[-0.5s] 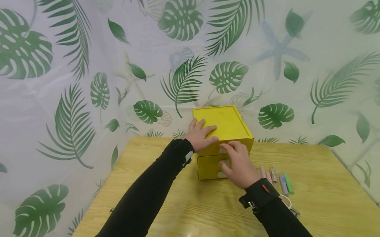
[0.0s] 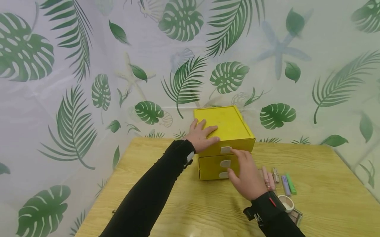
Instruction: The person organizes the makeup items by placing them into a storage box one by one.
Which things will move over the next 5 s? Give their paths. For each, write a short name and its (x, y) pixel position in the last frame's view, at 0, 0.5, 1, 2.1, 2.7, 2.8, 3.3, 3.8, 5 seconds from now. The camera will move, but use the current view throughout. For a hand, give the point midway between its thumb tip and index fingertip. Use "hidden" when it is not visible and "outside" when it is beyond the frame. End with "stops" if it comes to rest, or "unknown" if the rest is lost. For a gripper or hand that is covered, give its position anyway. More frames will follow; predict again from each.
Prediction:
yellow drawer with white handle: (224, 163) (224, 162) (225, 165) (229, 175) stops
round white compact: (286, 203) (286, 203) (286, 203) (286, 203) (286, 203) (286, 203) (285, 202) (283, 203) (266, 184)
right hand: (231, 156) (227, 163) (228, 163) (232, 187) (237, 190) (242, 190) (280, 192) (276, 194) (260, 176)

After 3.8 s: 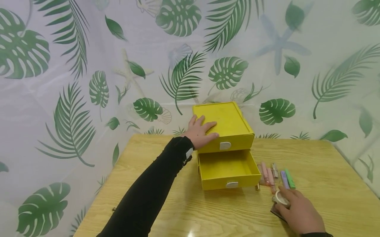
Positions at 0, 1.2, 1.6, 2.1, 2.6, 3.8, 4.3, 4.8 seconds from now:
round white compact: (282, 198) (265, 180) (237, 172) (218, 170) (215, 167) (208, 169) stops
right hand: (275, 190) (259, 172) (235, 168) (218, 166) (216, 163) (210, 166) (211, 161) (236, 165)

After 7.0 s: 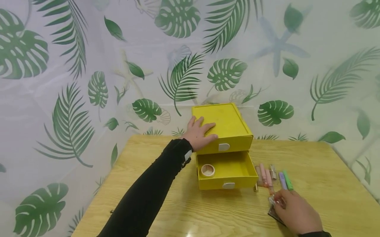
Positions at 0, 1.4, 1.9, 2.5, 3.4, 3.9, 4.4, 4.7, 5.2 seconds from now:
small clear case of red makeup: (276, 201) (236, 171) (222, 170) (221, 171) (217, 171) (217, 168) stops
right hand: (272, 196) (235, 168) (224, 166) (223, 163) (222, 164) (219, 161) (227, 159) (242, 165) (260, 176)

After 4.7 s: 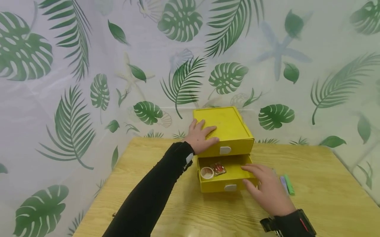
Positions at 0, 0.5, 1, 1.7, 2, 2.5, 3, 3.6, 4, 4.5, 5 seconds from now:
brown eyeshadow palette: (289, 219) (289, 219) (281, 215) (279, 216) (276, 214) (273, 216) (266, 212) (262, 190) (246, 179) (238, 173) (233, 174)
right hand: (243, 168) (261, 179) (278, 205) (274, 209) (273, 209) (270, 210) (261, 206) (256, 184) (245, 176) (239, 171) (236, 171)

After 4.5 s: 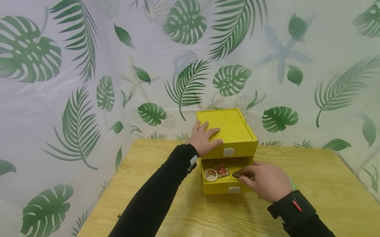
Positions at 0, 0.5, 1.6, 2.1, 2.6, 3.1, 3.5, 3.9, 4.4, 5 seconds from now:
yellow drawer with white handle: (231, 176) (231, 176) (231, 176) (231, 176) (231, 176) (231, 176) (230, 172) (229, 169) (227, 165) (227, 164)
brown eyeshadow palette: (243, 174) (238, 175) (231, 171) (231, 170) (234, 165) (234, 165) (234, 165) (234, 165) hidden hidden
right hand: (242, 173) (239, 173) (237, 166) (237, 162) (244, 181) (233, 187) (232, 179) (230, 172) (228, 165) (228, 164)

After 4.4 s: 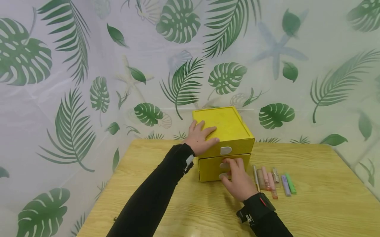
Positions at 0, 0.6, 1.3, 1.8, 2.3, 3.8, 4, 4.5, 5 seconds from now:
yellow drawer with white handle: (221, 176) (221, 176) (221, 176) (223, 174) (223, 176) (228, 191) stops
right hand: (225, 164) (225, 163) (231, 170) (225, 173) (225, 176) (231, 205) (244, 201) (288, 183) (284, 181)

